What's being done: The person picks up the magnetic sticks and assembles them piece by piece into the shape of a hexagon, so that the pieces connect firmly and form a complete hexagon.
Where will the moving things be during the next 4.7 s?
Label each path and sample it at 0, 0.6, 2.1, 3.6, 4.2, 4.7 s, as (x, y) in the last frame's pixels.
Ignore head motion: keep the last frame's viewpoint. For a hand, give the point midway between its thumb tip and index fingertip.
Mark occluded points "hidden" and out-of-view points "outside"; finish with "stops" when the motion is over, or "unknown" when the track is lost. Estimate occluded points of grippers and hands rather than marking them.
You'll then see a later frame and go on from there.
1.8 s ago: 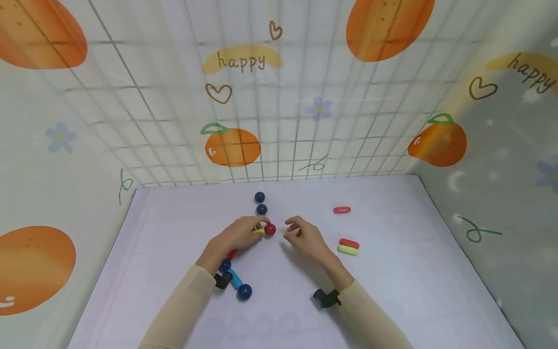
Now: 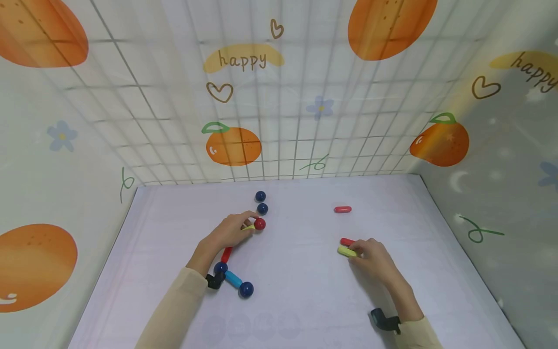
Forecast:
yellow-green magnetic stick: (347, 251) (322, 240) (276, 225) (267, 222) (266, 227) (261, 228)
right hand: (348, 253) (323, 241) (278, 224) (270, 223) (268, 225) (266, 220)

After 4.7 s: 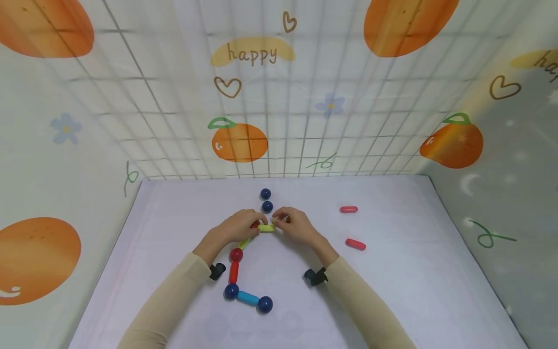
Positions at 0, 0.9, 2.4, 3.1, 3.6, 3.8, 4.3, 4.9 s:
yellow-green magnetic stick: (267, 228) (263, 228) (265, 224) (256, 221) (247, 220) (245, 221) (246, 226) (249, 228)
dark blue magnetic ball: (267, 207) (273, 208) (278, 223) (268, 218) (259, 216) (258, 218) (259, 226) (263, 229)
red magnetic stick: (356, 244) (356, 244) (356, 244) (356, 244) (356, 244) (356, 244) (347, 242) (292, 232)
left hand: (262, 229) (258, 228) (268, 226) (259, 221) (251, 221) (250, 222) (250, 228) (253, 230)
right hand: (271, 219) (271, 208) (276, 222) (313, 227) (346, 237) (351, 242) (344, 242) (289, 233)

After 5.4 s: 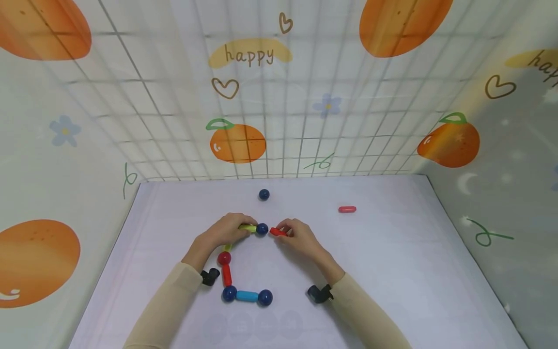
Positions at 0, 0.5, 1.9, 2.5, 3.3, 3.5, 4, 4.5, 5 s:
red magnetic stick: (278, 232) (275, 234) (272, 232) (267, 233) stops
dark blue magnetic ball: (264, 195) (264, 195) (264, 195) (264, 195) (269, 197) (274, 202) (281, 230) (280, 237) (281, 237)
left hand: (253, 230) (253, 230) (267, 232) (260, 230) stops
right hand: (274, 233) (272, 235) (272, 233) (270, 196) (268, 198) (273, 202) (279, 231) (278, 239) (279, 237)

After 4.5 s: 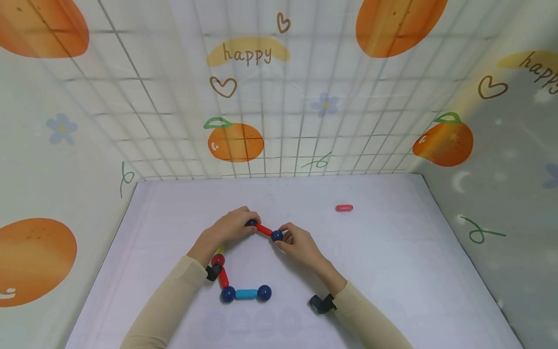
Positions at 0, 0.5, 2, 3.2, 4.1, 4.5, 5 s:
magnetic stick and ball chain: (219, 262) (220, 262) (221, 261) (221, 262) (222, 262) (221, 242) (218, 260)
red magnetic stick: (344, 207) (344, 207) (343, 207) (291, 253) (281, 256) stops
left hand: (256, 228) (256, 228) (263, 234) (262, 233) (263, 232) (257, 259) (265, 295)
right hand: (275, 237) (277, 235) (343, 208) (290, 253) (278, 258) stops

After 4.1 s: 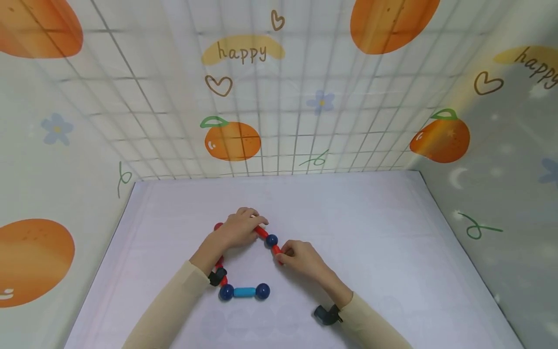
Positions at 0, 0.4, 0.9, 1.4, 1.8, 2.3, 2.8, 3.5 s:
magnetic stick and ball chain: (220, 261) (218, 241) (216, 259) stops
red magnetic stick: (278, 254) (277, 253) (277, 253) (278, 253) (274, 253) (271, 253) stops
left hand: (261, 230) (255, 258) (263, 293) (258, 286) (260, 279) (263, 275) (263, 275) (222, 247)
right hand: (275, 256) (275, 255) (276, 253) (276, 254) (273, 254) (270, 253) (268, 254) (260, 238)

